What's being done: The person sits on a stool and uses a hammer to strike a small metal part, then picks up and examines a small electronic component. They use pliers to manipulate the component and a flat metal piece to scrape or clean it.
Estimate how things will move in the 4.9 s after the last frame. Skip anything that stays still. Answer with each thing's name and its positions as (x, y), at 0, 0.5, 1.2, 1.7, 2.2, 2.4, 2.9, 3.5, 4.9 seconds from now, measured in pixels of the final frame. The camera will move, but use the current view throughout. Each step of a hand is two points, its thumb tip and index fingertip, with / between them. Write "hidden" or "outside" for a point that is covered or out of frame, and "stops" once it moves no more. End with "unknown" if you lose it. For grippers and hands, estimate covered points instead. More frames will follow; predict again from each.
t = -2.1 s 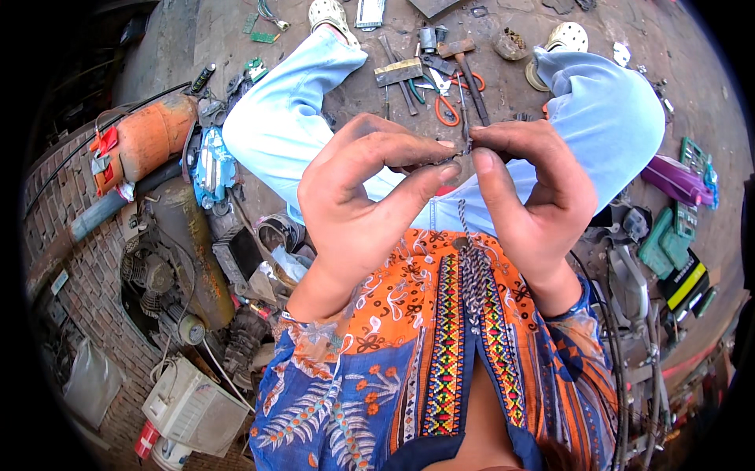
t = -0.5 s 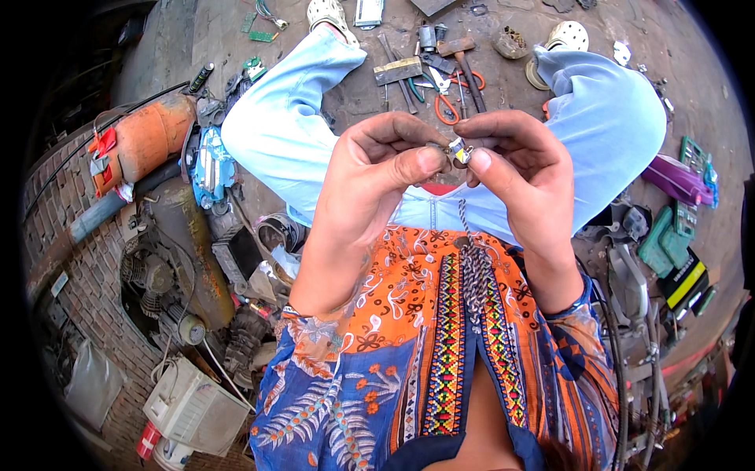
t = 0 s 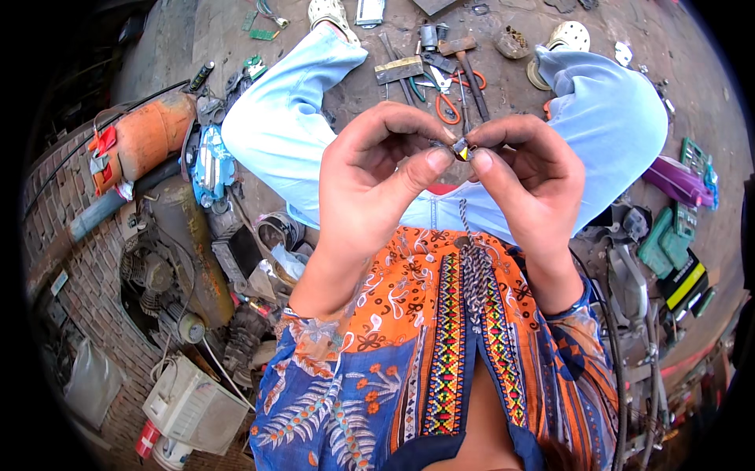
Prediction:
small electronic component with metal contacts: (460, 150) (451, 143) (450, 129) (343, 3) outside outside (310, 36) (476, 213) (308, 195)
green-handled needle-nose pliers: (418, 84) (418, 84) (418, 84) (418, 84) (418, 84) (352, 8) (359, 20) (517, 129) (462, 244)
left hand: (444, 157)/(436, 136) (426, 150)/(455, 125) (435, 138)/(431, 111) (331, 11)/outside (294, 2)/outside (293, 2)/outside (307, 42)/(316, 30) (461, 206)/(470, 184) (315, 193)/(304, 192)
right hand: (476, 159)/(479, 133) (450, 168)/(462, 128) (468, 151)/(468, 117) (517, 62)/(511, 60) (442, 97)/(453, 89) (427, 89)/(443, 84) (419, 102)/(421, 101) (515, 204)/(478, 203) (484, 345)/(469, 336)

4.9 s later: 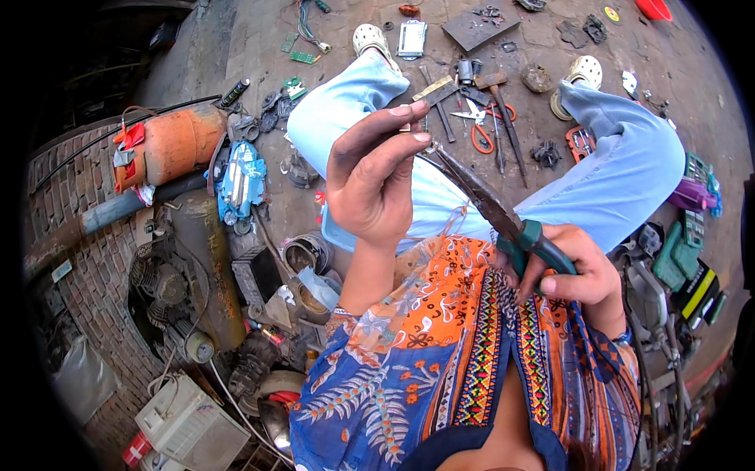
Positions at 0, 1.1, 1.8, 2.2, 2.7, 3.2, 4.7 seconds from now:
small electronic component with metal contacts: (425, 140) (446, 159) (440, 139) (466, 140) (454, 159) (453, 154) (492, 105)
green-handled needle-nose pliers: (513, 230) (511, 214) (530, 201) (551, 208) (541, 203) (545, 178) (605, 192)
left hand: (427, 142)/(425, 134) (428, 166)/(430, 150) (436, 139)/(438, 129) (447, 155)/(460, 121) (451, 148)/(451, 138) (454, 136)/(452, 129) (504, 123)/(489, 111)
right hand: (549, 289)/(532, 293) (557, 254)/(538, 233) (552, 257)/(535, 246) (564, 266)/(546, 253) (562, 250)/(562, 225) (566, 232)/(564, 202) (570, 255)/(554, 239)

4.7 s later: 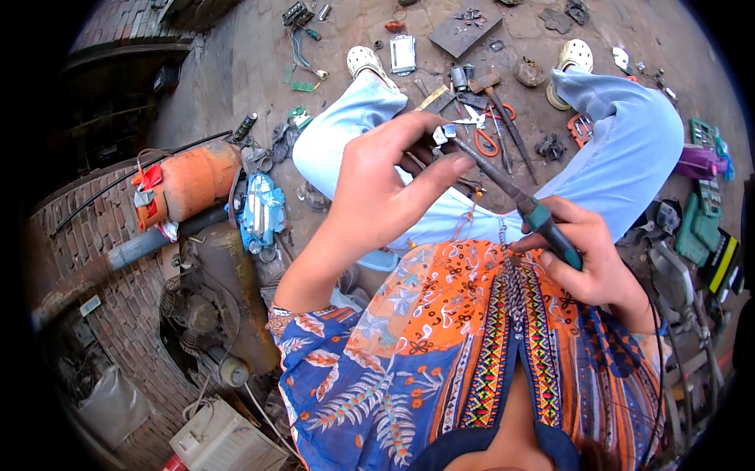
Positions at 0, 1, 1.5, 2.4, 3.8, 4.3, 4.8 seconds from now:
small electronic component with metal contacts: (444, 134) (431, 195) (434, 187) (417, 153) (402, 119) (410, 137) (429, 140)
green-handled needle-nose pliers: (527, 207) (529, 246) (529, 231) (526, 214) (522, 209) (506, 193) (503, 188)
left hand: (453, 151)/(446, 139) (395, 176)/(402, 175) (414, 192)/(416, 181) (435, 164)/(440, 162) (414, 126)/(405, 116) (428, 136)/(424, 137) (431, 141)/(417, 136)
right hand: (553, 259)/(533, 245) (591, 292)/(547, 294) (567, 277)/(552, 260) (542, 254)/(521, 235) (537, 265)/(518, 252) (523, 232)/(510, 214) (518, 227)/(515, 208)

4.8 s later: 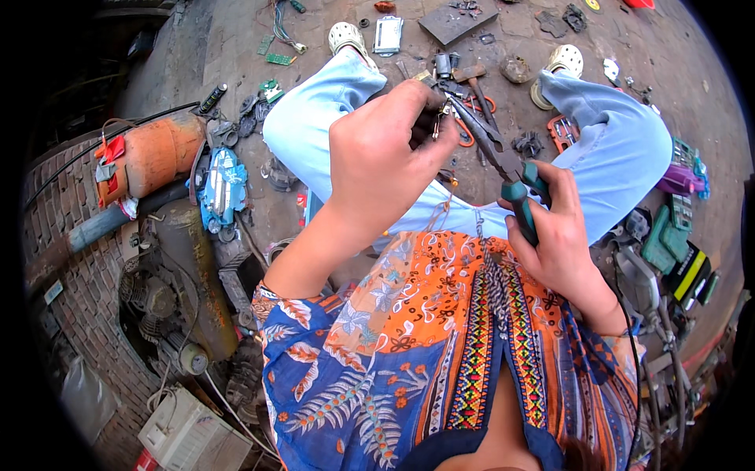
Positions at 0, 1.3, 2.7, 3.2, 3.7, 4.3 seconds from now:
small electronic component with metal contacts: (444, 114) (473, 131) (460, 184) (447, 147) (457, 118) (457, 118)
green-handled needle-nose pliers: (510, 179) (538, 195) (526, 232) (530, 226) (534, 215) (556, 189)
left hand: (445, 115)/(431, 107) (473, 150)/(480, 140) (473, 191)/(471, 215) (415, 153)/(435, 136) (458, 128)/(457, 122) (440, 131)/(448, 140)
right hand: (521, 222)/(521, 202) (553, 251)/(556, 244) (547, 284)/(543, 275) (574, 302)/(557, 313) (553, 275)/(543, 267) (605, 274)/(573, 293)

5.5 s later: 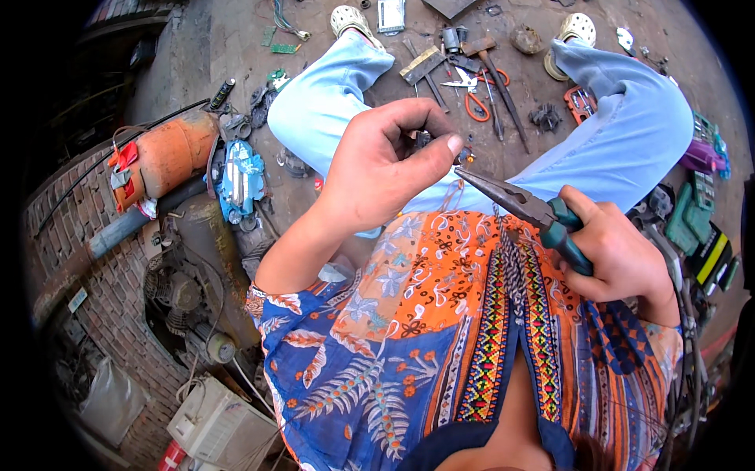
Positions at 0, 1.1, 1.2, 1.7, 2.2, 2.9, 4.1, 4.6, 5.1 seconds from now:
small electronic component with metal contacts: (427, 139) (452, 118) (453, 121) (454, 117) (457, 109) hidden hidden hidden (363, 39)
green-handled needle-nose pliers: (544, 218) (533, 207) (533, 204) (522, 192) (517, 180) (546, 124) (501, 27) (495, 32) (475, 28)
left hand: (454, 144)/(447, 148) (443, 109)/(448, 116) (445, 111)/(449, 117) (455, 108)/(453, 113) (456, 104)/(452, 103) (433, 68)/(443, 74) (359, 15)/(371, 16) (368, 15)/(379, 14) (355, 22)/(366, 20)
right hand: (576, 272)/(574, 260) (566, 276)/(542, 270) (565, 274)/(541, 267) (558, 260)/(539, 258) (548, 244)/(543, 244) (556, 184)/(551, 198) (497, 48)/(507, 47) (494, 47)/(504, 47) (471, 42)/(476, 51)

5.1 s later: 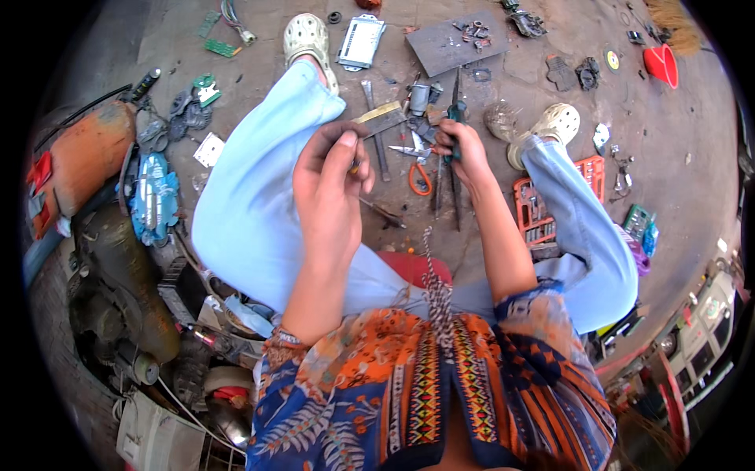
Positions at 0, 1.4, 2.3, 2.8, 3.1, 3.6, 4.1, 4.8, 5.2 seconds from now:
small electronic component with metal contacts: (355, 166) (435, 377) (444, 360) (447, 347) (446, 345) (447, 357) (463, 354) (459, 366) (423, 326)
green-handled needle-nose pliers: (455, 113) (472, 358) (468, 349) (472, 346) (477, 333) (479, 336) (486, 334) (484, 341) (479, 332)
left hand: (350, 138)/(362, 131) (421, 389)/(426, 366) (439, 380)/(433, 351) (442, 365)/(433, 341) (448, 364)/(433, 345) (453, 375)/(443, 344) (468, 370)/(452, 348) (465, 382)/(450, 355) (426, 312)/(413, 325)
right hand: (445, 129)/(446, 139) (502, 415)/(492, 410) (494, 409)/(486, 401) (507, 400)/(496, 397) (523, 370)/(505, 381) (534, 346)/(523, 372) (540, 343)/(528, 371) (538, 354)/(519, 376) (500, 367)/(503, 356)

